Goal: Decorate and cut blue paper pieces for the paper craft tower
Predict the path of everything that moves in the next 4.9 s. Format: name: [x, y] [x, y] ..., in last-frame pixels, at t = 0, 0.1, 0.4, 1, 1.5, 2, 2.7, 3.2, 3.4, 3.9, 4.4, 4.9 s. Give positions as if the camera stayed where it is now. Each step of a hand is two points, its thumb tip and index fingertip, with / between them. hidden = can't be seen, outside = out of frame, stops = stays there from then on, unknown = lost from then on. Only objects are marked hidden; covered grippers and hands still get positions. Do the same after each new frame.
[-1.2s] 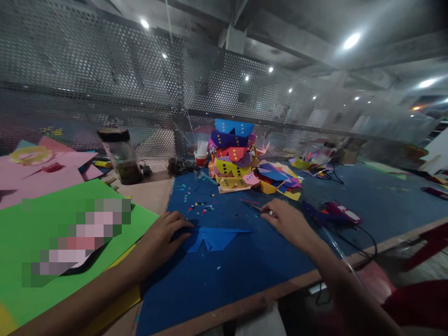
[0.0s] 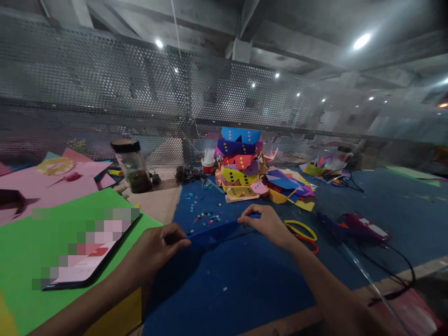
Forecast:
blue paper cutout: [214, 234] [214, 233] [214, 230] [214, 226] [210, 215] [207, 216] [212, 214] [217, 217] [218, 217] [220, 218] [230, 207] [208, 239]
left hand: [191, 238]/[185, 243] [190, 236]/[187, 240] [189, 235]/[187, 238] [187, 232]/[182, 237] [172, 221]/[177, 220] [170, 222]/[172, 217] [179, 234]/[185, 238] [190, 239]/[191, 242] [190, 238]/[187, 237] [195, 240]/[193, 234] [186, 229]/[183, 217] [197, 238]/[195, 232]
right hand: [238, 218]/[242, 221] [239, 216]/[242, 219] [242, 213]/[244, 216] [243, 212]/[246, 215] [248, 211]/[246, 213] [246, 223]/[239, 223] [238, 212]/[237, 209] [241, 208]/[244, 219] [243, 207]/[246, 219] [240, 207]/[244, 219] [245, 206]/[239, 209] [226, 258]/[216, 256]

